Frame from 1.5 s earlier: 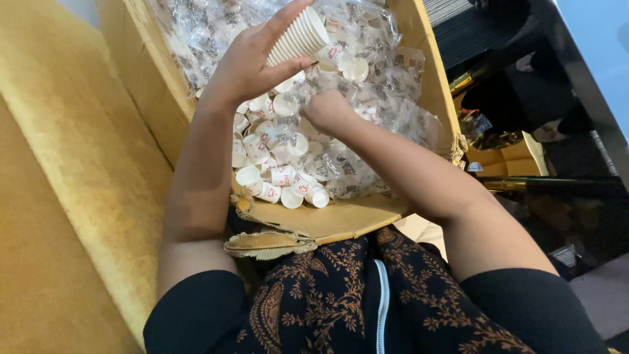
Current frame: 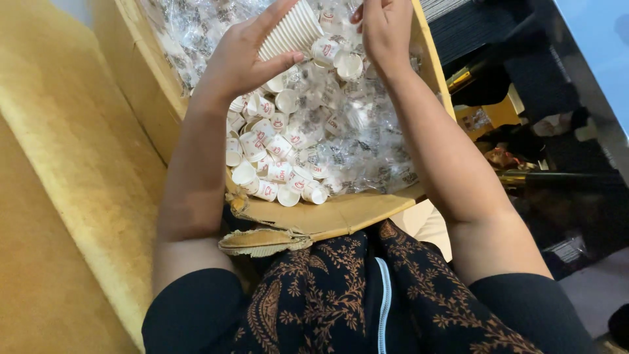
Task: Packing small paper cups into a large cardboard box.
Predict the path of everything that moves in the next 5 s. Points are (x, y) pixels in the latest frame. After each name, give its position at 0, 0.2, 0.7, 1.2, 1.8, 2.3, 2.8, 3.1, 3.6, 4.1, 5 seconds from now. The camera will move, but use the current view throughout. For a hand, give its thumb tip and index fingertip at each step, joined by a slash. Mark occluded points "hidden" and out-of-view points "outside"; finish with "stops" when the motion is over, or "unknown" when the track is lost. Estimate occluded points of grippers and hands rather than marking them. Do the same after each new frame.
stack of nested white paper cups: (289, 33) (283, 38) (284, 28) (294, 32) (272, 24) (287, 28) (288, 30) (294, 34) (276, 19) (293, 21) (287, 25)
left hand: (301, 62)/outside (299, 60)/outside (293, 53)/outside (300, 58)/(289, 7) (284, 43)/(273, 2) (293, 55)/(280, 3) (294, 56)/(284, 4) (297, 62)/(288, 6) (286, 37)/outside (296, 49)/outside (294, 51)/(279, 1)
right hand: (345, 1)/(339, 16) (307, 33)/(298, 12) (306, 137)/(302, 130) (341, 9)/(334, 31) (295, 136)/(287, 116) (288, 150)/(276, 142) outside/(347, 11) (332, 11)/(328, 20) (289, 118)/(282, 108) (297, 122)/(282, 116) (301, 126)/(299, 119)

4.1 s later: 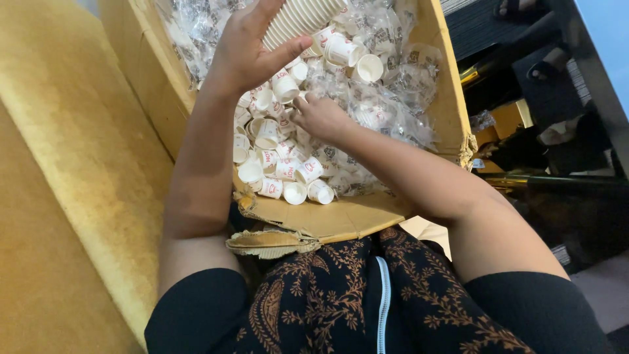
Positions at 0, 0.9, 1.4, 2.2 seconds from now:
stack of nested white paper cups: (301, 18) (294, 21) (293, 22) (319, 38)
small white paper cup with red print: hidden (302, 99) (314, 83) hidden
left hand: (303, 46)/outside (301, 48)/outside (297, 50)/outside (324, 68)/(318, 13)
right hand: (302, 119)/(286, 113) (306, 123)/(303, 117) (325, 105)/(317, 94) (305, 91)/(317, 18)

